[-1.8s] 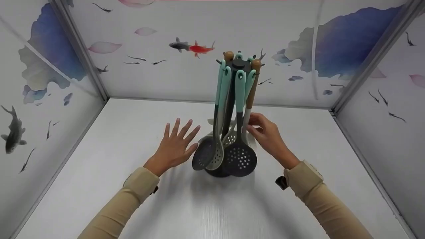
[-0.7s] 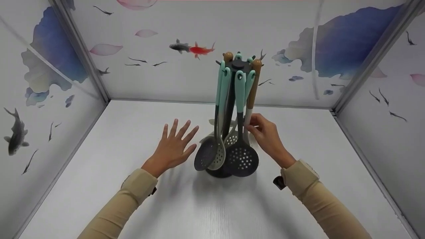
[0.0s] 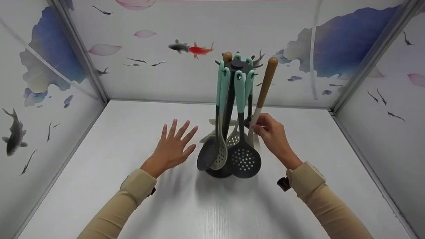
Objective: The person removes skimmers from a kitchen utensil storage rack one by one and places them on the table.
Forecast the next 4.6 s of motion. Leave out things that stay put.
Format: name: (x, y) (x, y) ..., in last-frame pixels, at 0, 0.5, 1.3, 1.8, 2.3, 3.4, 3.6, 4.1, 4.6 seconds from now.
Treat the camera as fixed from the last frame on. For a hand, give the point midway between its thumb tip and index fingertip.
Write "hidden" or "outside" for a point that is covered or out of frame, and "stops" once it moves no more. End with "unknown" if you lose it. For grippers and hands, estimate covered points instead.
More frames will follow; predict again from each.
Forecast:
white skimmer with wooden handle: (256, 116) (263, 125) (270, 147) (267, 154) (259, 161) (258, 167) stops
right hand: (255, 123) (262, 128) (268, 143) (267, 151) (261, 159) (262, 170) (262, 171) (267, 139) (243, 115)

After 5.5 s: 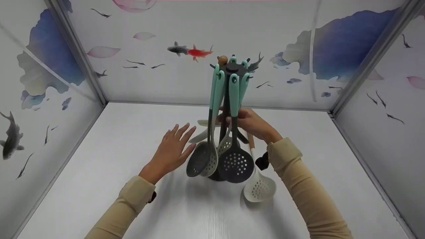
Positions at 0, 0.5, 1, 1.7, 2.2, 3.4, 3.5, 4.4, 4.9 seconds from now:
beige skimmer with teal handle: (229, 127) (229, 127) (229, 127) (229, 127) (227, 116) (226, 124) (226, 124) (233, 127) (229, 128)
black skimmer with teal handle: (234, 129) (234, 129) (234, 129) (234, 129) (234, 129) (215, 122) (213, 122) (212, 117) (212, 117)
left hand: (198, 137) (202, 134) (200, 130) (229, 124) (233, 125) (220, 125) (219, 125) (238, 128) (234, 131)

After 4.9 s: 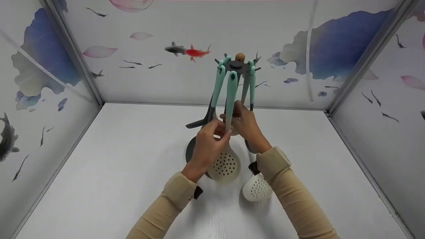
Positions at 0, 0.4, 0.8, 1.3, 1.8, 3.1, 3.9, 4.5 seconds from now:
beige skimmer with teal handle: (228, 128) (222, 129) (206, 133) (182, 141) (181, 148) (188, 161) stops
left hand: (232, 131) (228, 131) (212, 136) (188, 140) (186, 144) (194, 159) (216, 117) (212, 119)

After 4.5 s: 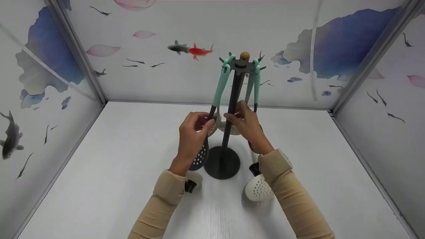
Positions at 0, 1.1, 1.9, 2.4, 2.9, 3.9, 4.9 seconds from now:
black skimmer with teal handle: (210, 118) (208, 121) (181, 125) (164, 137) (166, 145) (170, 153) (171, 150)
left hand: (216, 119) (212, 120) (185, 123) (169, 132) (169, 140) (176, 155) (198, 120)

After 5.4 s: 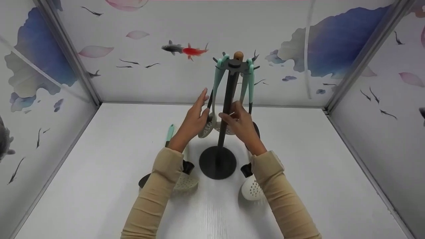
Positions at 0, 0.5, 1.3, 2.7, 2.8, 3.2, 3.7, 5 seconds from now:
black skimmer with teal handle: (209, 104) (208, 102) (202, 99) (190, 95) (185, 96) (157, 109) (138, 130) (140, 153)
left hand: (211, 100) (212, 103) (207, 100) (195, 97) (189, 99) (163, 108) (143, 128) (146, 154)

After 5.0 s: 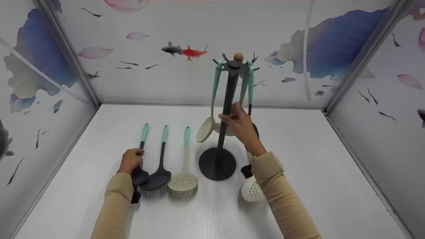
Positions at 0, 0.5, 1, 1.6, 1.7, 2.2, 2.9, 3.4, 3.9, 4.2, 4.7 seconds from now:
beige skimmer with teal handle: (212, 108) (212, 108) (212, 108) (212, 108) (212, 108) (213, 109) (208, 112) (209, 112) (208, 109) (203, 109) (189, 110)
left hand: (146, 155) (150, 156) (170, 132) (203, 99) (207, 97) (219, 98) (215, 102) (216, 102) (214, 100) (210, 98) (194, 99)

